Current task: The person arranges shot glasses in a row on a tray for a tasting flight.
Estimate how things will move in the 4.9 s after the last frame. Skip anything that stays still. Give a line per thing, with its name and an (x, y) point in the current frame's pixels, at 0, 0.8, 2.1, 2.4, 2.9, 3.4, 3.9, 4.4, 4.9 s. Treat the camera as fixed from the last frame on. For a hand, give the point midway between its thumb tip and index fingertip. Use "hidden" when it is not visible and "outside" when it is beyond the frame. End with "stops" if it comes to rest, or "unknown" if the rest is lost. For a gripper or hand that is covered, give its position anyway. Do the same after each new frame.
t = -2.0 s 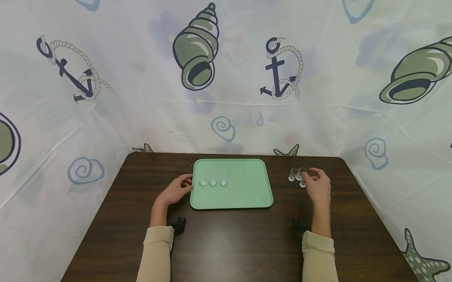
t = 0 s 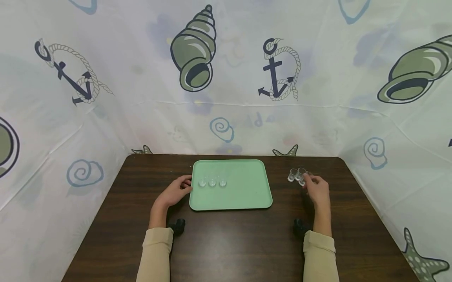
clear shot glass: (304, 179) (291, 172) (258, 167) (250, 173) (238, 178) (233, 182) stops
right hand: (300, 176) (285, 169) (252, 165) (242, 169) (231, 172) (225, 176) (225, 177) (226, 178) (241, 174)

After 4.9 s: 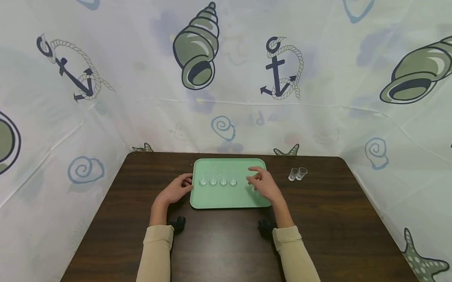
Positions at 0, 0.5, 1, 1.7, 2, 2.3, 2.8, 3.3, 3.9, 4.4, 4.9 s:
clear shot glass: (293, 174) (293, 174) (293, 174) (293, 174) (292, 176) (290, 177) (290, 177) (287, 177) (279, 175) (270, 173) (259, 176)
right hand: (242, 173) (270, 167) (290, 170) (287, 171) (286, 173) (285, 175) (284, 176) (280, 175) (273, 173) (264, 171) (252, 173)

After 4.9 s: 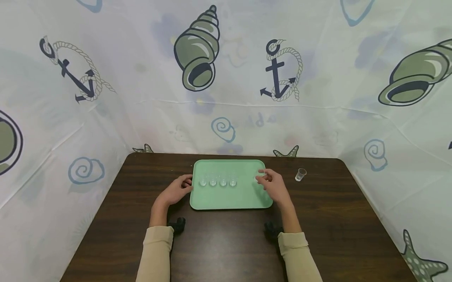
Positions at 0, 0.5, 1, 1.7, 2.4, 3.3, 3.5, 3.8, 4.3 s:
clear shot glass: (258, 177) (247, 179) (243, 181) stops
right hand: (252, 174) (240, 177) (235, 178) (239, 178) (271, 169) (305, 175) (301, 174) (296, 174) (291, 174)

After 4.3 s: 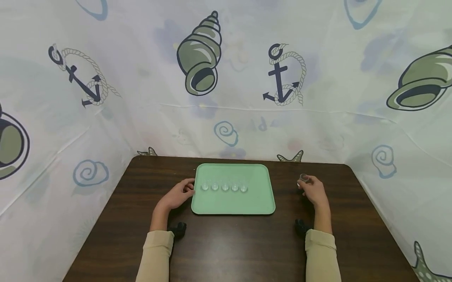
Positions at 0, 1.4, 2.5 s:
clear shot glass: (302, 181) (286, 179) (258, 186)
right hand: (295, 179) (279, 176) (250, 182)

